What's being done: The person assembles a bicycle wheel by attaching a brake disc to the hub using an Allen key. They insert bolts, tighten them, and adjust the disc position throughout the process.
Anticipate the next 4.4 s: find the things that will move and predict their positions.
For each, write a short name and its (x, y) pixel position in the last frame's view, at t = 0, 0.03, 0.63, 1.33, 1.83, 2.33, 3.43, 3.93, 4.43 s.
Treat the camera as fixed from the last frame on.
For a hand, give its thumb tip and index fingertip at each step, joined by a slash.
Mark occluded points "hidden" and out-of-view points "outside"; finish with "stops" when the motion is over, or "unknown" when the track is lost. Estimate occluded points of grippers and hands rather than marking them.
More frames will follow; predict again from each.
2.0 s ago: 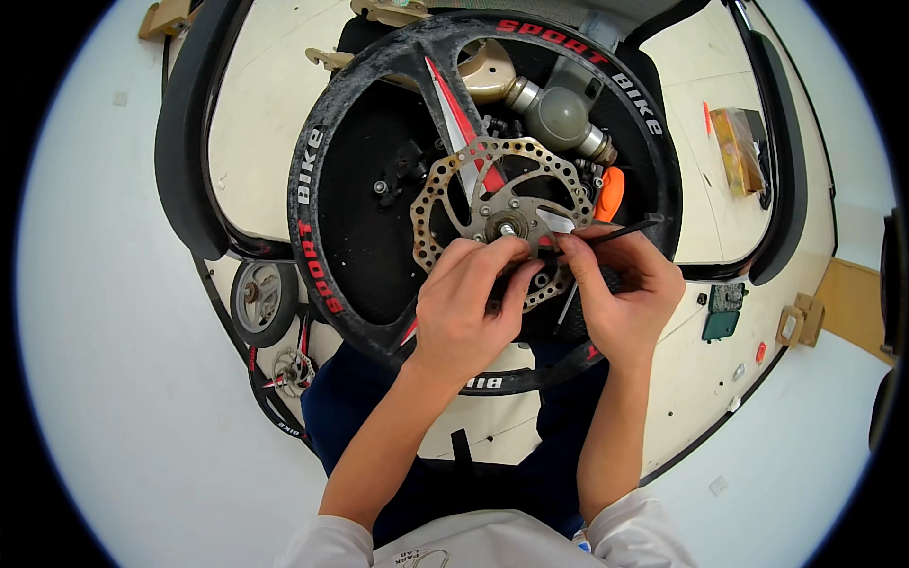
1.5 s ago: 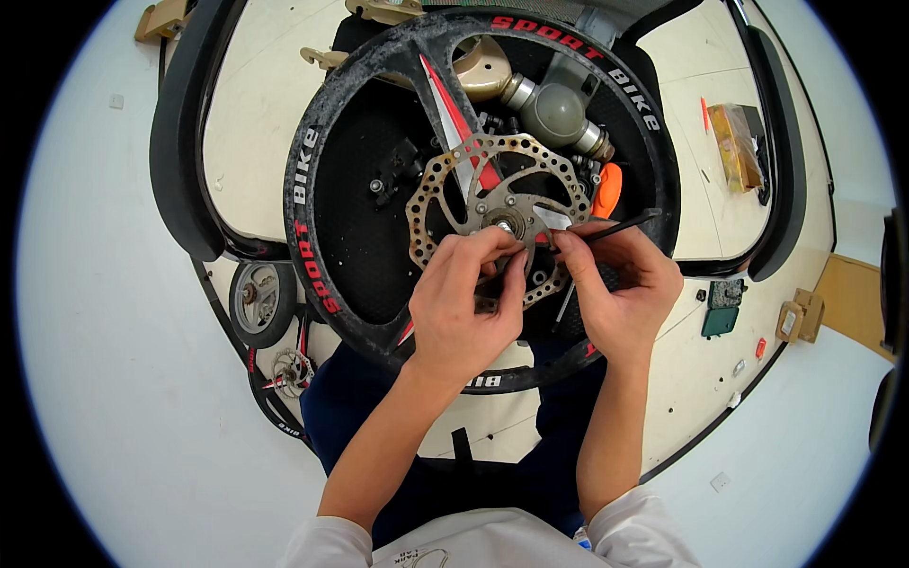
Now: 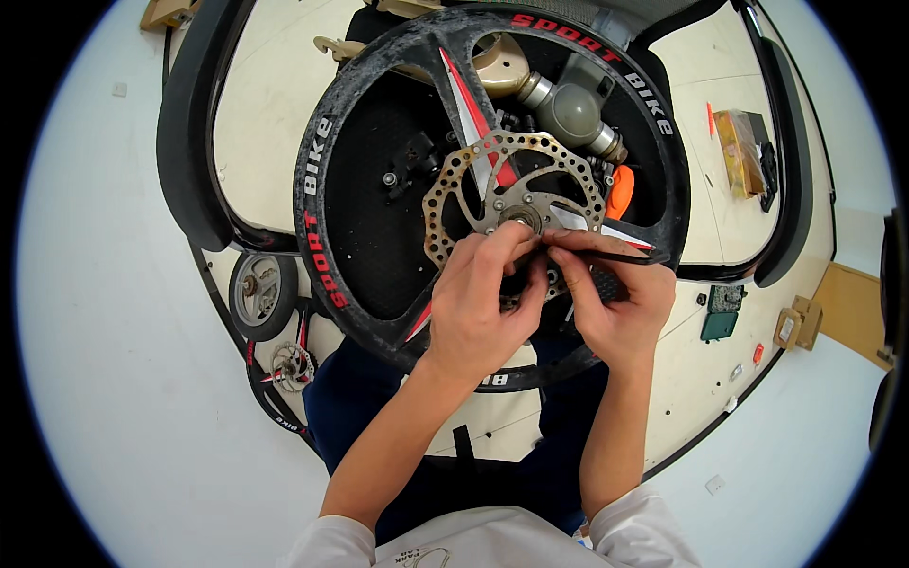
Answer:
black Allen key: (605, 257) (604, 257) (600, 257) (600, 244) (627, 233) (632, 233) stops
left hand: (532, 264)/(519, 223) (532, 264)/(520, 223) (531, 256)/(518, 226) (539, 264)/(527, 229) (537, 259)/(532, 234) (524, 258)/(533, 235) (529, 266)/(532, 246) stops
right hand: (557, 252)/(560, 235) (556, 252)/(559, 236) (540, 252)/(555, 231) (556, 248)/(572, 240) (582, 237)/(592, 224) (582, 239)/(593, 226) (595, 235)/(602, 227) stops

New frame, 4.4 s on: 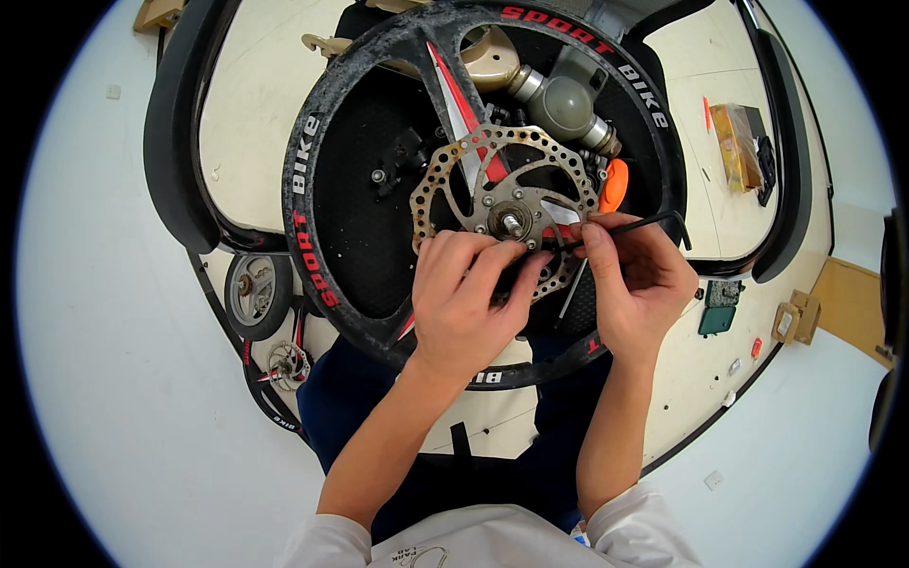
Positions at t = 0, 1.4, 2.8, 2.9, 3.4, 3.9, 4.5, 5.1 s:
black Allen key: (633, 226) (594, 282) (615, 246) (605, 251) (566, 281) (568, 254) (566, 272) (586, 241)
black bicycle wheel with brake disc: (484, 195) (482, 193) (481, 194) (481, 194) (479, 195) (469, 195) stops
left hand: (530, 260)/(523, 248) (520, 265)/(523, 246) (525, 262)/(525, 241) (525, 262)/(524, 241) (520, 265)/(529, 245) (529, 262)/(543, 235) (539, 261)/(540, 241) (451, 217)/(439, 185)
right hand: (584, 232)/(590, 223) (542, 256)/(540, 232) (560, 238)/(573, 229) (548, 244)/(567, 234) (545, 270)/(543, 235) (560, 264)/(563, 246) (561, 265)/(560, 246) (607, 247)/(606, 229)

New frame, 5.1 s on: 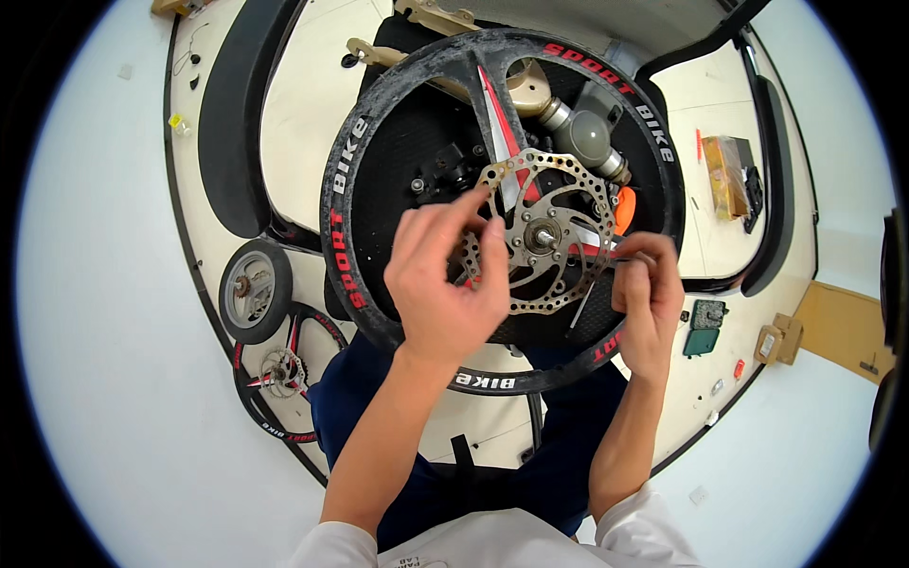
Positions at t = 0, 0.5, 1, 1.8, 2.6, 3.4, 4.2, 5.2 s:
black Allen key: (602, 257) (586, 240) (591, 234) (609, 245) (668, 210) (660, 212) (652, 209) (638, 235)
black bicycle wheel with brake disc: (504, 210) (483, 215) (480, 216) (497, 219) (529, 209) (534, 210) (525, 209) (522, 209)
small steel bolt: hidden hidden hidden hidden (444, 230) (566, 240) stops
left hand: (491, 228)/(484, 198) (493, 209)/(487, 196) (489, 207)/(492, 216) (504, 208)/(508, 231) (442, 237)/(437, 221) (551, 241)/(560, 232) stops
right hand: (621, 263)/(619, 247) (591, 265)/(589, 256) (603, 258)/(587, 247) (615, 255)/(620, 244) (683, 204)/(663, 224) (671, 208)/(653, 225) (659, 204)/(640, 223) (668, 221)/(634, 223)

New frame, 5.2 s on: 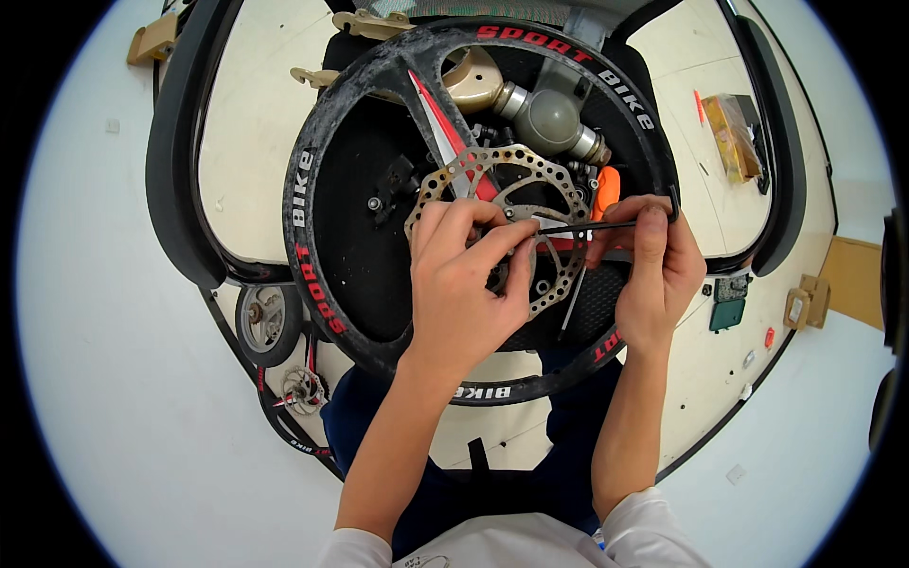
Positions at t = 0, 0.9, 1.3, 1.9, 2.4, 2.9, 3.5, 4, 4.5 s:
black Allen key: (614, 224) (591, 250) (593, 249) (561, 241) (594, 215) (570, 230) (583, 221) (554, 232) (565, 224)
black bicycle wheel with brake disc: (481, 213) (476, 214) (475, 213) (475, 212) (474, 212) (475, 213) (473, 213) (461, 214) (436, 216)
left hand: (518, 248)/(531, 227) (519, 248)/(525, 222) (519, 247)/(519, 225) (535, 250)/(536, 224) (531, 242)/(537, 226) (525, 251)/(537, 227) (533, 244)/(538, 228) (476, 239)/(476, 195) (439, 209)/(432, 190)
right hand: (647, 203)/(609, 211) (558, 243)/(568, 227) (530, 240)/(566, 227) (544, 239)/(557, 223) (560, 227)/(567, 188) (550, 235)/(565, 212) (542, 230)/(565, 213) (573, 240)/(561, 220) (586, 239)/(562, 224)

